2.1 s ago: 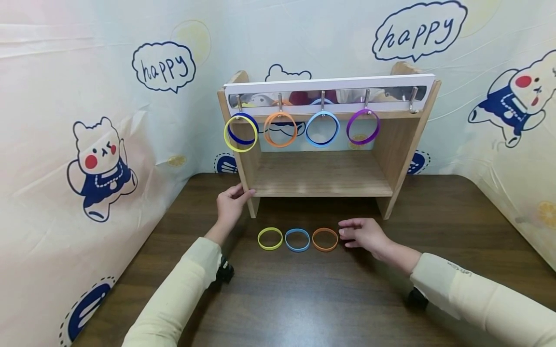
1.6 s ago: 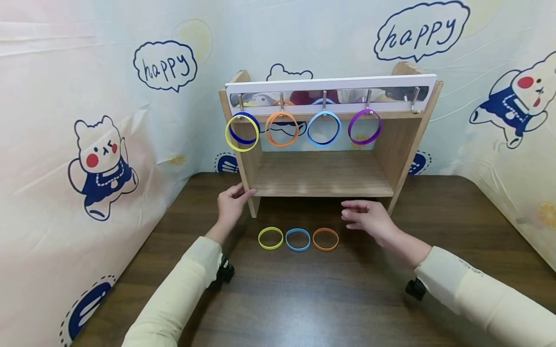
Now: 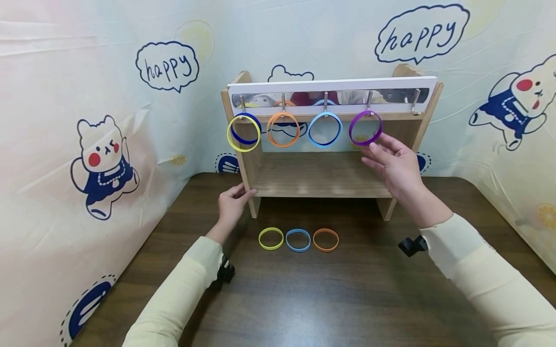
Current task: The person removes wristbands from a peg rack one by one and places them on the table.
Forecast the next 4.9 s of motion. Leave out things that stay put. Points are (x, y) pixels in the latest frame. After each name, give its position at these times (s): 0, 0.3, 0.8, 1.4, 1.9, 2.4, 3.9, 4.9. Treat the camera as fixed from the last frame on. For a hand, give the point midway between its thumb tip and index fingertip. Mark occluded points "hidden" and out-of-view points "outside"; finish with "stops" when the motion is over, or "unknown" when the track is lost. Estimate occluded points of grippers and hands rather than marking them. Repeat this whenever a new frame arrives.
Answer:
purple wristband: (366, 128) (365, 128) (367, 129) (374, 121) (380, 118) (382, 129) (363, 184) (362, 215)
right hand: (364, 137) (365, 135) (368, 135) (378, 126) (384, 124) (386, 133) (370, 186) (367, 214)

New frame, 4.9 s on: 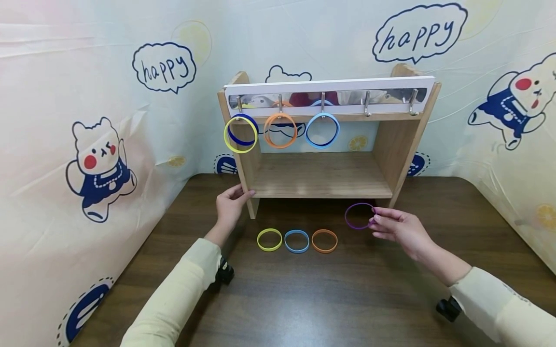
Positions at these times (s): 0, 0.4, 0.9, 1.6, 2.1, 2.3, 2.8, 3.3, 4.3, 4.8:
purple wristband: (361, 216) (361, 228) (359, 236) (354, 240) stops
right hand: (366, 215) (365, 227) (364, 234) (359, 237) (358, 238) (357, 239) (357, 238) (358, 239) (355, 198) (344, 176)

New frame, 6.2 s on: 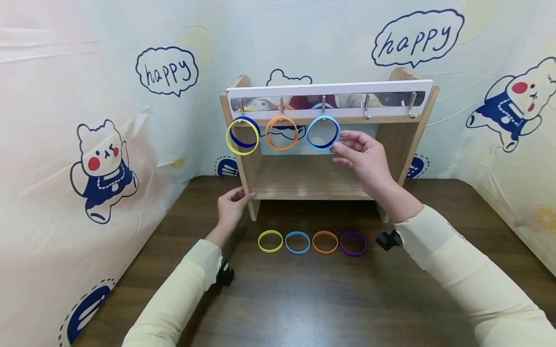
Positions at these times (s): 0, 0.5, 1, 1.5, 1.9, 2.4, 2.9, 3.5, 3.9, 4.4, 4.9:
light blue wristband: (323, 133) (323, 133) (323, 133) (323, 130) (324, 133) (333, 150) (340, 171) (349, 195) (356, 208) (366, 222) (374, 231)
right hand: (329, 139) (326, 138) (328, 135) (330, 130) (331, 132) (340, 143) (347, 163) (354, 188) (361, 201) (370, 215) (381, 224)

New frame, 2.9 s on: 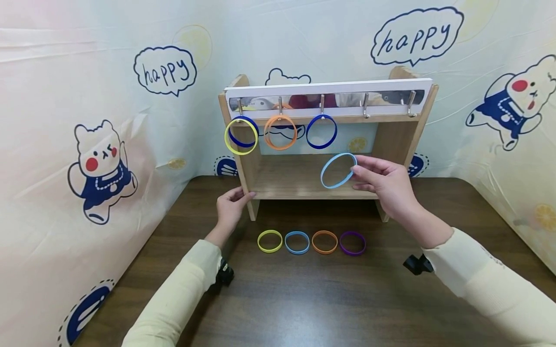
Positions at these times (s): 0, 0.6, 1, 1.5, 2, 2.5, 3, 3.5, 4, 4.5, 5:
light blue wristband: (339, 171) (348, 195) (355, 207) (365, 221) (374, 230) (381, 235) (381, 242) stops
right hand: (346, 163) (354, 187) (361, 200) (369, 215) (380, 224) (385, 229) (385, 236) (385, 238) (384, 240) (385, 239) (387, 228)

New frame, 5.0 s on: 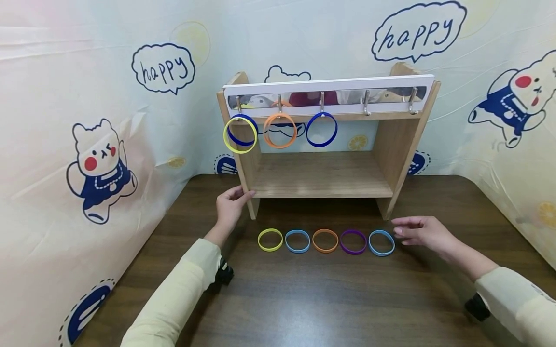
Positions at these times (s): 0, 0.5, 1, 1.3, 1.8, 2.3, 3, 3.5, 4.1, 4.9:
dark blue wristband: (321, 129) (321, 129) (321, 129) (321, 129) (321, 129) (321, 129) (322, 130) (325, 123) (325, 132) (305, 183)
right hand: (388, 227) (374, 204) (354, 174) (341, 163) (330, 146) (322, 138) (322, 137) (326, 131) (327, 136) (309, 182)

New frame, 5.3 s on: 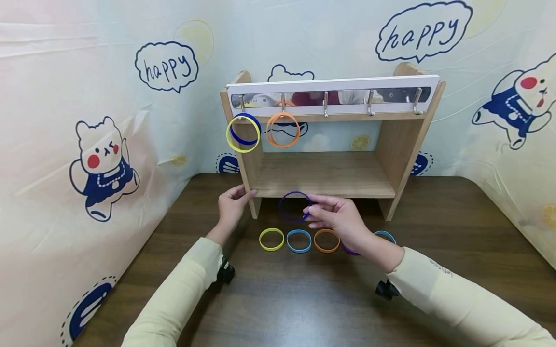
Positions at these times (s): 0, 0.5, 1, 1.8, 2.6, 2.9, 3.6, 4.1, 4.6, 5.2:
dark blue wristband: (295, 207) (280, 240) (275, 257) (268, 263) stops
right hand: (300, 203) (286, 235) (279, 253) (270, 259) (269, 261) (268, 261) (270, 258) (275, 237) (283, 199) (285, 158)

